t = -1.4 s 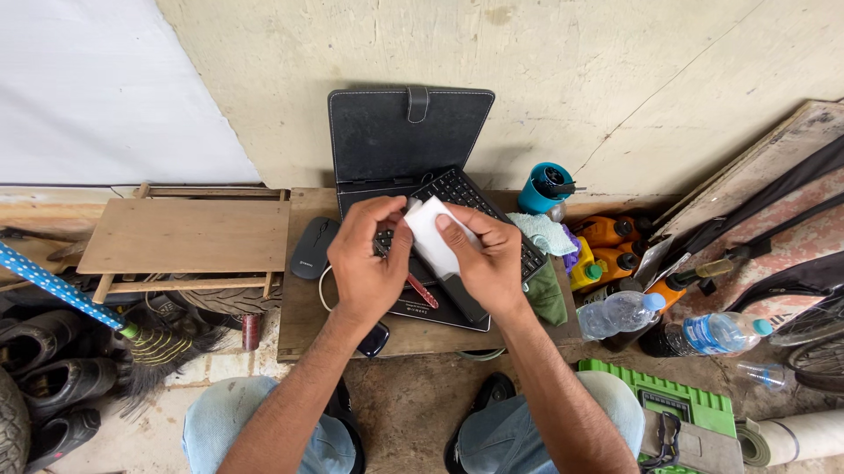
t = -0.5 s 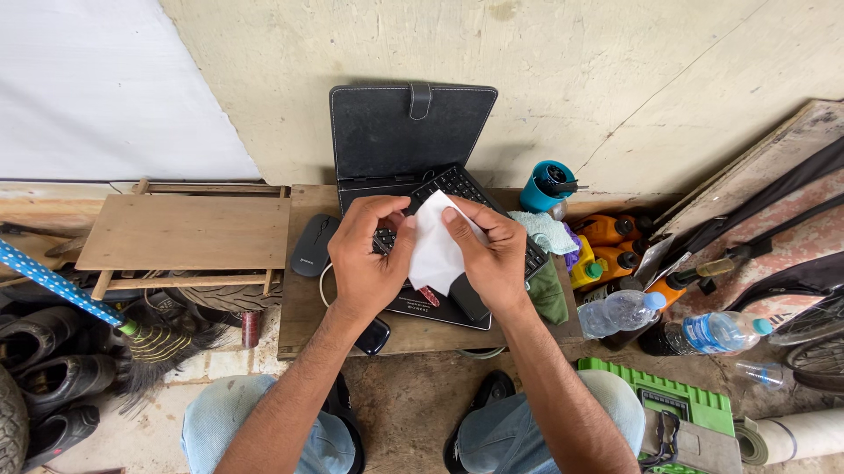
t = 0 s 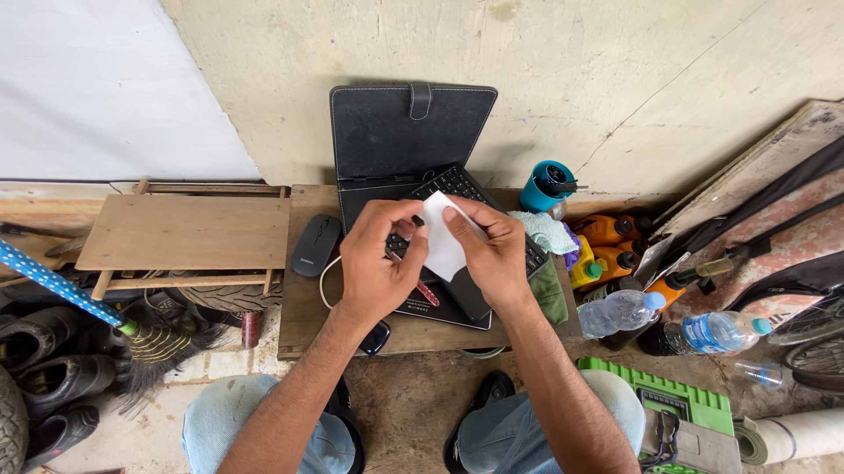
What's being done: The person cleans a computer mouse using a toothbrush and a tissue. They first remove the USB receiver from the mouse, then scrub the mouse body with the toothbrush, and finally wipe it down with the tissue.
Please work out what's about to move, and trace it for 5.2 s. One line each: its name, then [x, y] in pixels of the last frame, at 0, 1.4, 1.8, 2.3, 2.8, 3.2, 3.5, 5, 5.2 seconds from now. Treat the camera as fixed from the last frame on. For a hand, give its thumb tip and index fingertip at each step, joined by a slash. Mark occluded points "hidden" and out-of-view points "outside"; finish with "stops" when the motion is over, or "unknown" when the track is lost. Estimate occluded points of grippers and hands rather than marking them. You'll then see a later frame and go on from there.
white tissue: [442, 238] [464, 248] [446, 245] [453, 257] [450, 258] [456, 259] [458, 260] [449, 252] [448, 251]
small USB receiver: [417, 221] [432, 222] [426, 217] [427, 218] [432, 224] [436, 229] [439, 233] [435, 224] [433, 218]
left hand: [422, 227]/[418, 208] [427, 231]/[427, 222] [425, 228]/[420, 226] [425, 229]/[420, 228] [430, 236]/[429, 235] [434, 239]/[433, 238] [437, 243]/[435, 239] [433, 232]/[431, 230] [431, 230]/[429, 229]
right hand: [449, 215]/[442, 201] [459, 221]/[461, 199] [451, 220]/[446, 207] [450, 223]/[458, 215] [442, 228]/[448, 216] [447, 232]/[445, 224] [451, 236]/[446, 229] [448, 222]/[446, 216] [445, 224]/[443, 215]

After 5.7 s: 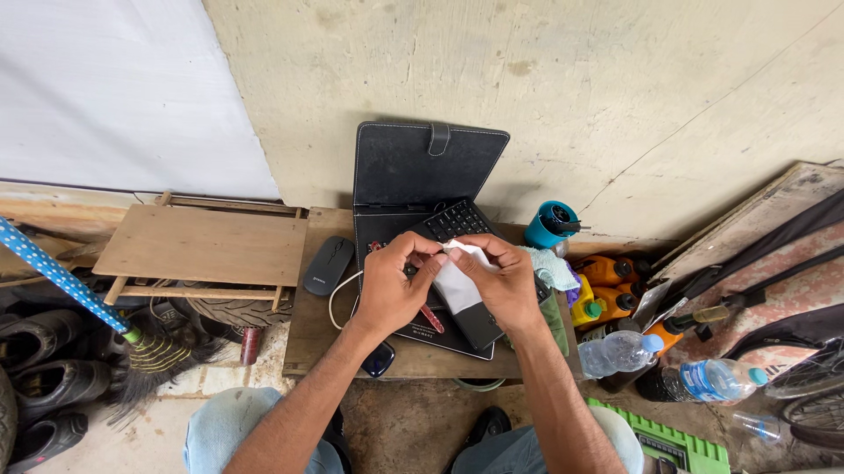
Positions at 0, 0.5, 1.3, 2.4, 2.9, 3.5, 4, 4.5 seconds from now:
small USB receiver: [442, 250] [451, 249] [427, 237] [389, 226] [389, 228] [420, 275] [432, 272] [412, 239]
left hand: [444, 257]/[436, 253] [451, 257]/[445, 250] [427, 243]/[420, 245] [388, 228]/[383, 231] [389, 230]/[384, 233] [418, 276]/[409, 275] [430, 274]/[423, 271] [412, 245]/[403, 243]
right hand: [455, 254]/[452, 245] [467, 243]/[453, 242] [471, 241]/[463, 236] [460, 256]/[475, 235] [453, 278]/[465, 243] [457, 268]/[466, 252] [471, 255]/[470, 245] [434, 273]/[436, 261]

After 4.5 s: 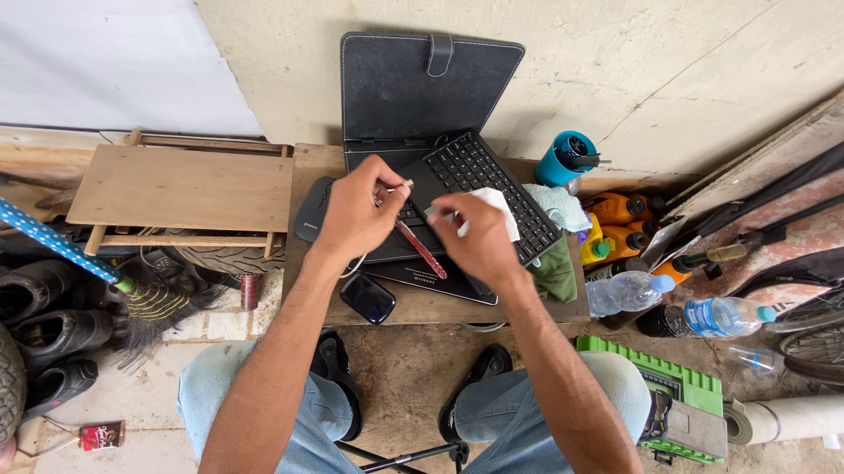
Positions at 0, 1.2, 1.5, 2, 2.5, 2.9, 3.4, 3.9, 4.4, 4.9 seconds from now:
small USB receiver: [406, 183] [398, 155] [403, 173] [408, 167] [408, 167] [410, 168] [410, 167] [407, 162] [406, 185] [391, 181]
red toothbrush: [409, 236] [423, 201] [440, 198] [468, 185] [457, 194] [460, 191] [463, 182] [461, 182] [466, 179] [471, 179]
left hand: [407, 189]/[397, 188] [396, 169]/[385, 169] [404, 178]/[392, 182] [407, 179]/[399, 183] [410, 179]/[400, 183] [410, 180]/[400, 187] [409, 177]/[399, 187] [403, 173]/[393, 172] [395, 195]/[404, 187] [378, 186]/[387, 181]
right hand: [432, 220]/[434, 207] [451, 208]/[431, 217] [459, 205]/[442, 213] [477, 189]/[464, 200] [464, 199]/[455, 208] [476, 206]/[464, 201] [475, 195]/[464, 179] [469, 196]/[460, 187] [478, 197]/[472, 187] [483, 195]/[473, 189]

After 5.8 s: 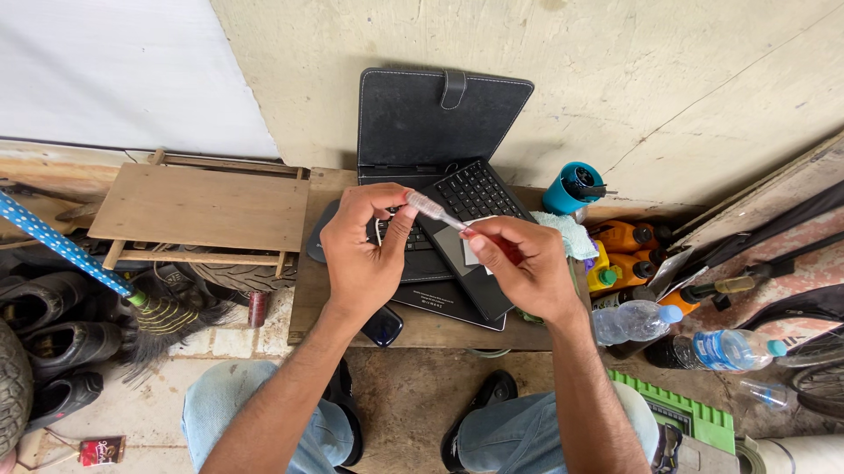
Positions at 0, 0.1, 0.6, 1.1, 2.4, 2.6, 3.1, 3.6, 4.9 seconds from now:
white tissue: [480, 226] [480, 226] [480, 226] [480, 226] [480, 226] [480, 226] [458, 249] [464, 251] [480, 230]
small USB receiver: [407, 205] [407, 205] [418, 199] [421, 203] [408, 190] [389, 185] [402, 195] [429, 208] [454, 225]
red toothbrush: [466, 230] [467, 231] [491, 229] [490, 231] [453, 227] [420, 244] [415, 257] stops
left hand: [414, 207]/[405, 198] [412, 207]/[405, 199] [414, 207]/[411, 198] [419, 207]/[416, 200] [406, 197]/[400, 184] [391, 191]/[381, 181] [402, 199]/[397, 194] [427, 213]/[427, 209] [454, 244]/[456, 230]
right hand: [475, 242]/[470, 236] [476, 241]/[470, 238] [495, 237]/[493, 234] [495, 239]/[492, 236] [460, 235]/[460, 228] [429, 254]/[433, 246] [465, 240]/[489, 218] [490, 216]/[482, 222] [474, 229]/[468, 229]

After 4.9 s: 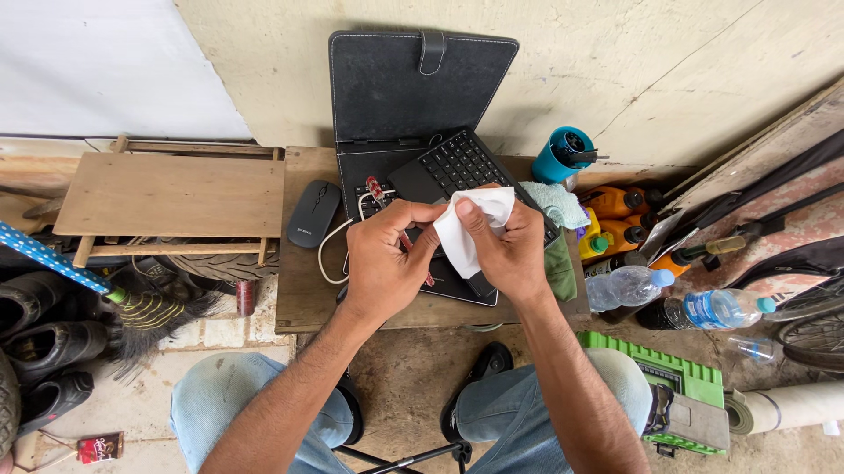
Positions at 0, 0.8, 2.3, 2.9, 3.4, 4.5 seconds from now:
white tissue: [464, 230] [444, 235] [491, 244] [503, 240] [511, 251] [558, 252]

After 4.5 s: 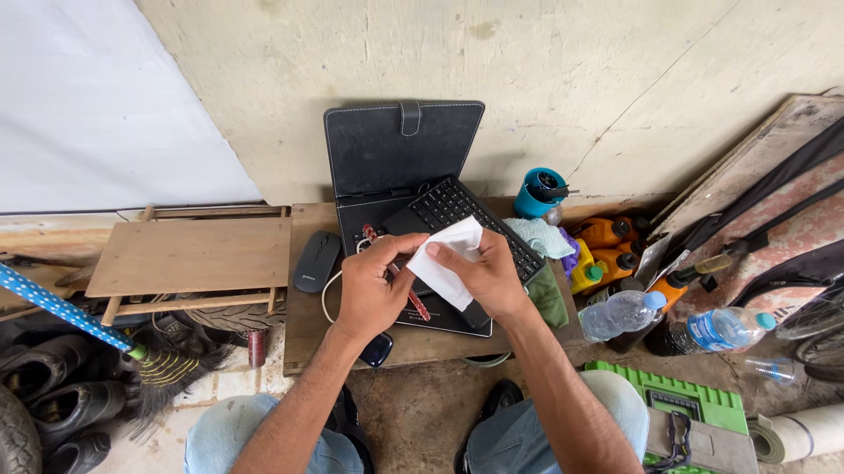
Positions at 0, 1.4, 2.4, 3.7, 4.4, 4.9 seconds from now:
white tissue: [446, 261] [452, 257] [454, 258] [465, 259] [440, 265] [453, 262]
left hand: [422, 259]/[424, 237] [423, 256]/[421, 247] [424, 255]/[407, 250] [417, 248]/[413, 235] [422, 266]/[405, 245] [420, 261]/[403, 244]
right hand: [434, 248]/[432, 249] [447, 243]/[441, 237] [452, 243]/[444, 236] [456, 242]/[453, 237] [428, 248]/[432, 249] [436, 242]/[443, 241]

